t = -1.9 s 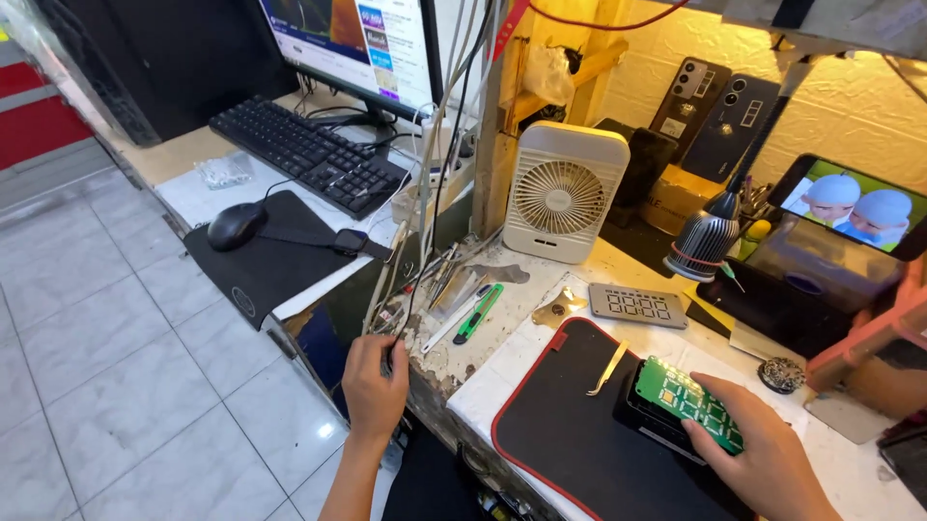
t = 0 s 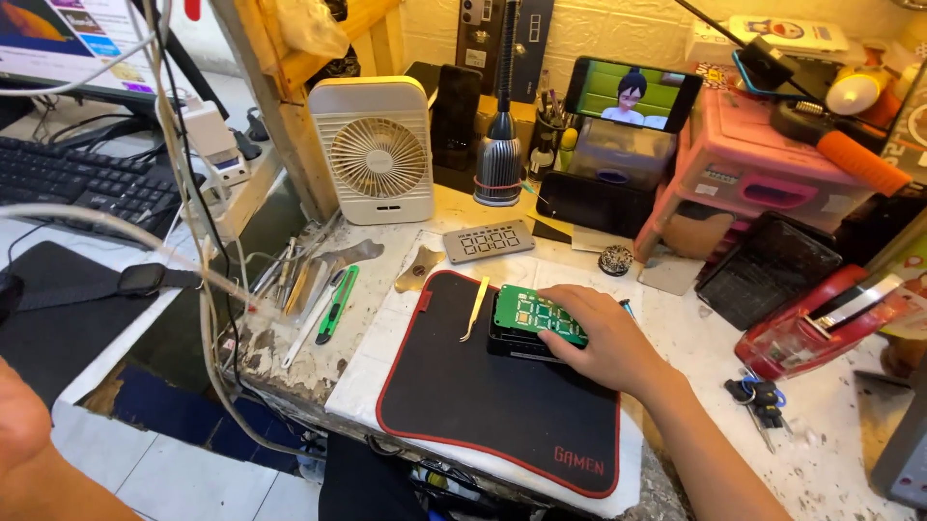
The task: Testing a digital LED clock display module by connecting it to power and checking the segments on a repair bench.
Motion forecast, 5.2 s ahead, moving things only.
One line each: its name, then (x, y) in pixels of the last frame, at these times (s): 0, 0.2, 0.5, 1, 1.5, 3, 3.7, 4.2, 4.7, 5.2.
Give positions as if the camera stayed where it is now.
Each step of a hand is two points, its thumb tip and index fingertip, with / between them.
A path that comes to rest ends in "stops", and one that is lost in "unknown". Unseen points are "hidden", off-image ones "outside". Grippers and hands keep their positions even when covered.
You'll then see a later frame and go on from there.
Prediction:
white USB charging cable: (130, 234) (169, 201) (143, 368) (163, 369) (196, 338) (205, 335) (203, 336) (203, 351) (212, 349) (199, 339)
left hand: (5, 367)/(40, 405) (21, 303)/(27, 303) (129, 362)/(104, 338) (449, 329)/(437, 316) (471, 256)/(475, 265) (484, 270)/(482, 279) (483, 271)/(482, 277) (482, 274)/(477, 287) (481, 273)/(494, 274) (488, 268)/(478, 279)
right hand: (545, 332)/(538, 294) (542, 330)/(535, 291) (538, 333)/(530, 291) (537, 331)/(532, 286) (534, 327)/(542, 269) (526, 324)/(536, 271) (525, 326)/(533, 271) (542, 329)/(545, 274) (544, 327)/(550, 273) (529, 325)/(537, 271)

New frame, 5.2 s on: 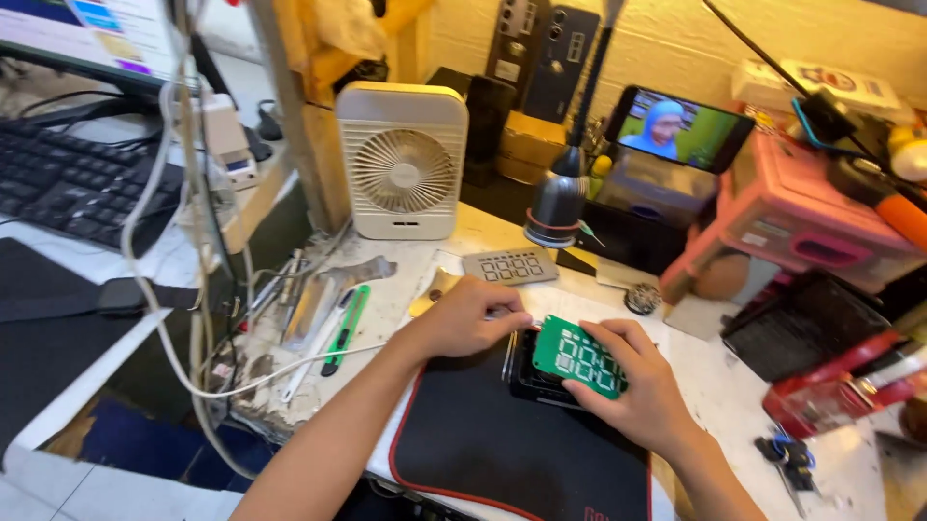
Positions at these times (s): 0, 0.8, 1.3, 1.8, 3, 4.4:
white USB charging cable: (200, 392) (218, 392) (228, 390) (232, 390) (227, 393) (220, 395)
left hand: (532, 321)/(518, 330) (531, 318)/(527, 331) (537, 321)/(526, 333) (533, 318)/(537, 317) (532, 334)/(540, 322) (530, 332)/(537, 325)

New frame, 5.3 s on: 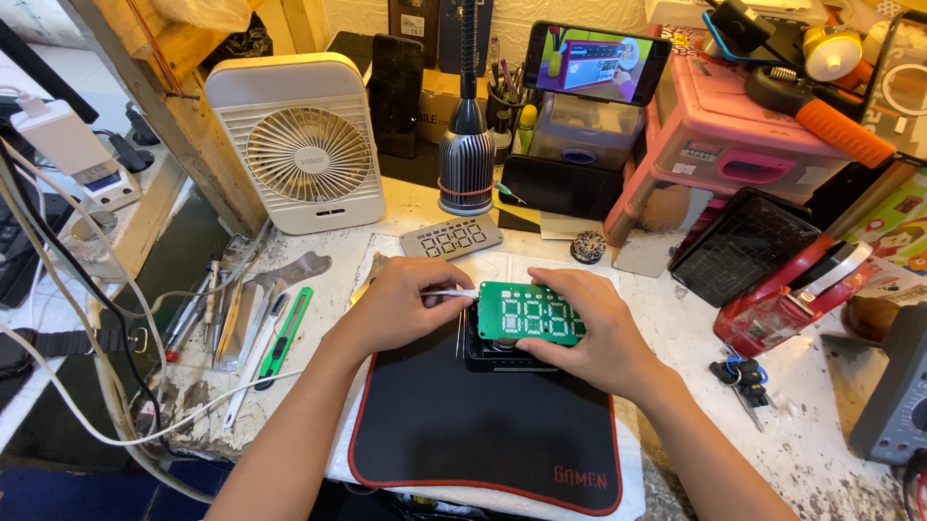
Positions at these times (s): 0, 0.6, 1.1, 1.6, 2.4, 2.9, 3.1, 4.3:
white USB charging cable: (122, 441) (120, 443) (122, 441) (125, 440) (125, 440) (128, 440) (147, 442) (147, 442)
left hand: (464, 301)/(473, 290) (467, 300)/(478, 290) (470, 297)/(479, 286) (471, 298)/(478, 288) (471, 299)/(478, 288) (474, 297)/(479, 271) (491, 329)/(492, 274) (507, 325)/(490, 305)
right hand: (526, 341)/(531, 270) (529, 336)/(532, 268) (531, 333)/(537, 264) (532, 334)/(538, 266) (532, 334)/(536, 268) (530, 331)/(537, 266) (530, 331)/(534, 267) (537, 336)/(542, 344)

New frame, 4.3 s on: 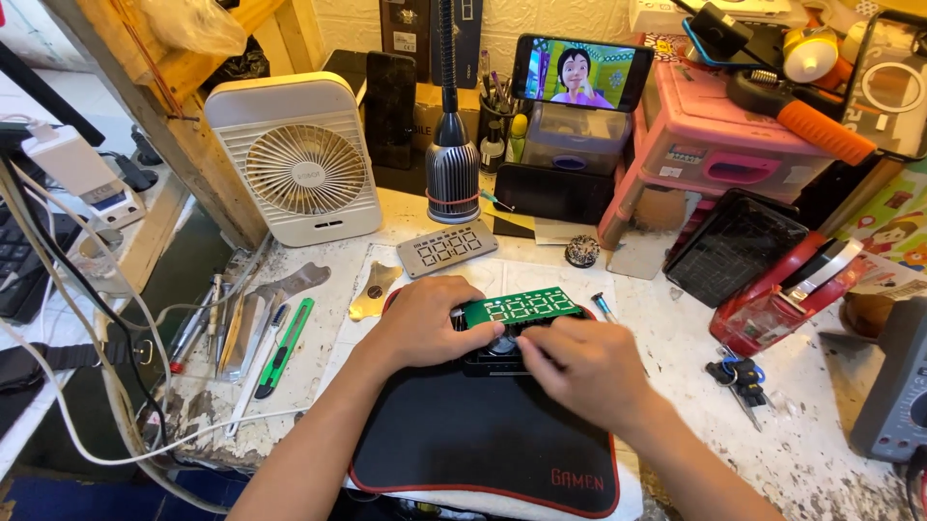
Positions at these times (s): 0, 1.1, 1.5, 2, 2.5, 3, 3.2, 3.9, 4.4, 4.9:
green LED clock display circuit board: (521, 308) (520, 304) (521, 303) (541, 318) (542, 332) stops
left hand: (498, 328)/(483, 310) (496, 315)/(484, 309) (496, 314)/(485, 309) (513, 357)/(505, 298) stops
right hand: (527, 338)/(533, 347) (526, 333)/(526, 335) (558, 319)/(551, 314) (547, 327)/(547, 325) (542, 336)/(535, 325) (550, 334)/(547, 326) (545, 335)/(541, 324) (543, 336)/(538, 324) stops

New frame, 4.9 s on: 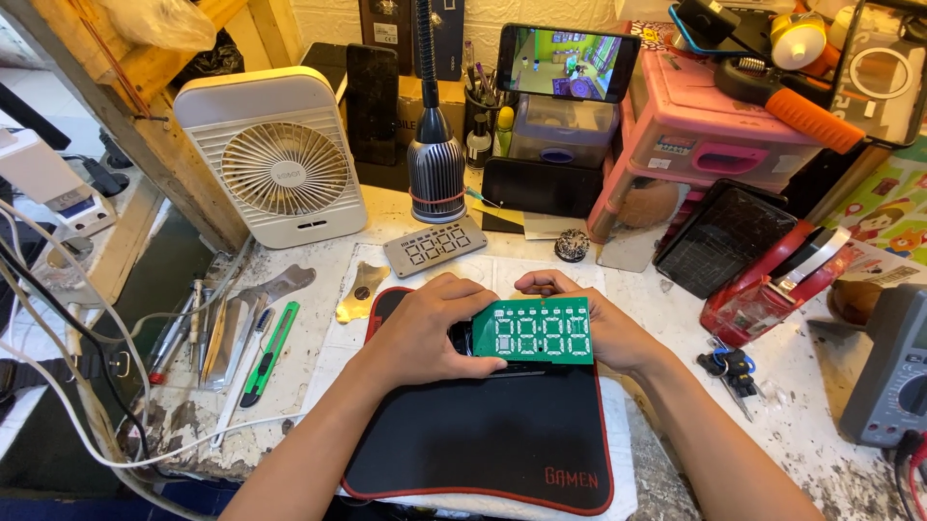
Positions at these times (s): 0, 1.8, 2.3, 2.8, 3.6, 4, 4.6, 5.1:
green LED clock display circuit board: (532, 330) (501, 340) (495, 340) (508, 328) (468, 317) (526, 303) (528, 311) (528, 315)
left hand: (501, 363)/(497, 302) (470, 375)/(474, 309) (458, 377)/(470, 312) (444, 379)/(466, 313) (437, 355)/(440, 281) (495, 335)/(501, 269) (496, 341)/(500, 279) (497, 345)/(503, 282)

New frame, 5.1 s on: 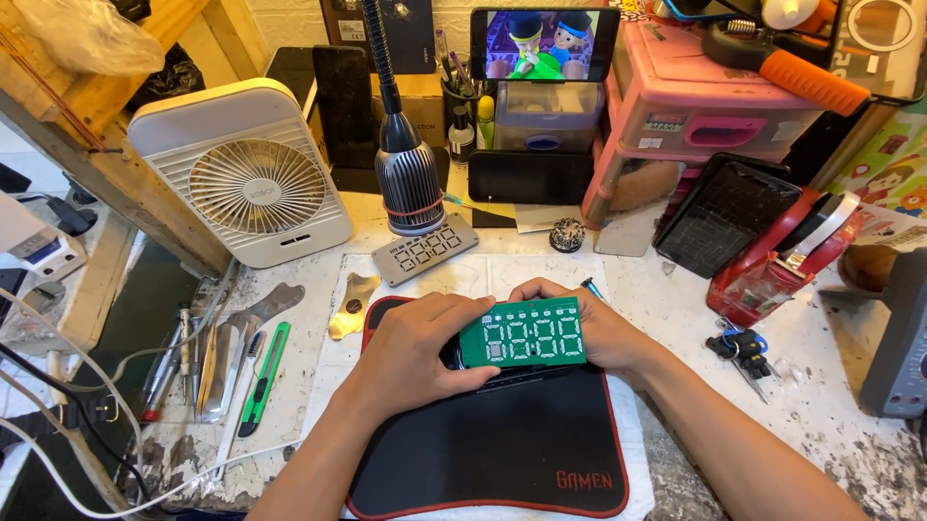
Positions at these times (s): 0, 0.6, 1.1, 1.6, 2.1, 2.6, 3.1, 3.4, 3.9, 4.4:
right hand: (521, 344)/(508, 338) (520, 342)/(509, 337) (520, 344)/(510, 340) (518, 345)/(509, 344) (517, 343)/(509, 336) (515, 336)/(502, 324) (519, 336)/(504, 328) (516, 341)/(500, 327) (520, 335)/(505, 313) (521, 336)/(507, 327)

